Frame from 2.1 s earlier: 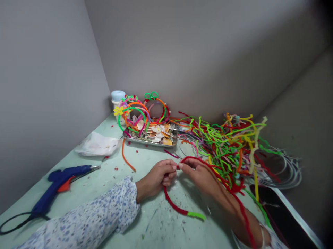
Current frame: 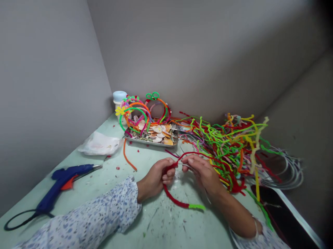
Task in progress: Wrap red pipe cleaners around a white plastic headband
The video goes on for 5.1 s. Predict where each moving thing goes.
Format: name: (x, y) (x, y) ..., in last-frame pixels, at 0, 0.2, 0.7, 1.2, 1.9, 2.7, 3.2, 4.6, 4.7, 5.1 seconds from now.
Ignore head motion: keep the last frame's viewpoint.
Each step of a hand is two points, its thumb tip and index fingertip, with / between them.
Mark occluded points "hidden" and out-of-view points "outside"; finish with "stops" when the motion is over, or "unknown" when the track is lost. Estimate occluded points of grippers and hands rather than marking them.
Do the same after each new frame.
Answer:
long red pipe cleaner: (207, 156) (205, 155) (204, 156) (204, 162) (208, 166) (211, 175) (212, 178) (212, 180) (212, 179) (189, 178)
right hand: (188, 159)/(183, 162) (188, 161)/(182, 162) (181, 169)/(176, 164) (181, 168)/(177, 166) (181, 167)/(179, 166) (182, 166)/(180, 167) (181, 165)/(180, 168) (181, 164)/(181, 170) (181, 164)/(180, 169) (186, 164)/(180, 160)

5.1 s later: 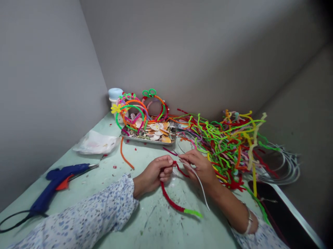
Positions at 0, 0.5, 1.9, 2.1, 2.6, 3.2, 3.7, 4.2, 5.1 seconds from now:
long red pipe cleaner: (186, 176) (186, 178) (187, 182) (187, 182) (188, 184) (190, 189) stops
right hand: (183, 161)/(177, 158) (181, 165)/(176, 162) (182, 166)/(180, 166) stops

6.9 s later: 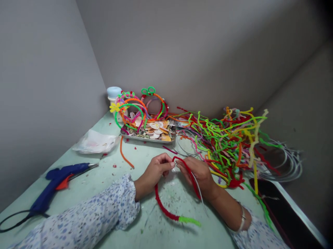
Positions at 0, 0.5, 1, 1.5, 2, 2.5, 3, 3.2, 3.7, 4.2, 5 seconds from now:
long red pipe cleaner: (194, 181) (193, 179) (194, 179) (194, 179) (195, 176) (194, 174) (194, 174) (195, 174) (188, 140) (196, 143) (199, 151)
right hand: (180, 167)/(176, 166) (185, 165)/(178, 161) (182, 167)/(175, 162) (181, 167)/(175, 163) (180, 165)/(174, 161) (180, 167)/(175, 163) (179, 167)/(175, 162) (178, 167)/(175, 160) (184, 158)/(183, 147) (183, 163)/(182, 161) (179, 167)/(174, 162)

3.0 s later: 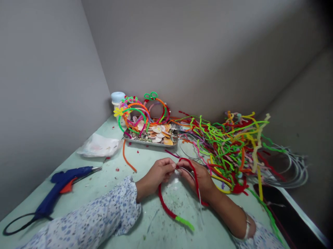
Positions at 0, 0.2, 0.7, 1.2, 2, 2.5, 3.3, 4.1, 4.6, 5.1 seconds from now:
long red pipe cleaner: (196, 178) (197, 179) (190, 144) (198, 147) (201, 155) (209, 165) (211, 169) (212, 165) (213, 167) (186, 172)
right hand: (181, 171)/(177, 166) (180, 171)/(178, 164) (187, 162)/(185, 151) (185, 167)/(184, 165) (182, 171)/(177, 166) (182, 170)/(178, 166) (181, 167)/(180, 166) (181, 167)/(181, 164) (183, 167)/(181, 165) (185, 166)/(181, 165)

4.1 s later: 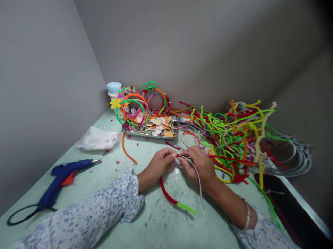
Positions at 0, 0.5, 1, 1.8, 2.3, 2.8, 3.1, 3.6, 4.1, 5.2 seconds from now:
long red pipe cleaner: (212, 156) (214, 158) (186, 164) (191, 169) (192, 171) (193, 174) (194, 175) (195, 178) (195, 177) (185, 175)
right hand: (181, 159)/(181, 156) (183, 159)/(181, 157) (185, 157)/(181, 157) (189, 158)/(182, 157) (190, 158)/(182, 157) (189, 159)/(182, 157) (188, 159)/(182, 158) (189, 160)/(182, 158) (189, 160)/(183, 156) (181, 161)/(180, 162)

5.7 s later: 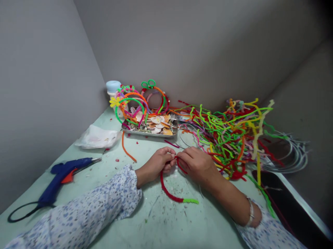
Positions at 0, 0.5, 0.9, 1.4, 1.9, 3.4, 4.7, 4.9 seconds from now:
long red pipe cleaner: (184, 172) (187, 176) (195, 181) (196, 178) (196, 177) (207, 148) (211, 163) (210, 159)
right hand: (180, 159)/(179, 159) (181, 159)/(179, 160) (182, 159)/(178, 159) (179, 159)/(181, 163) (178, 159)/(182, 162) (190, 145)/(185, 142) (181, 155)/(180, 158) (181, 158)/(178, 156)

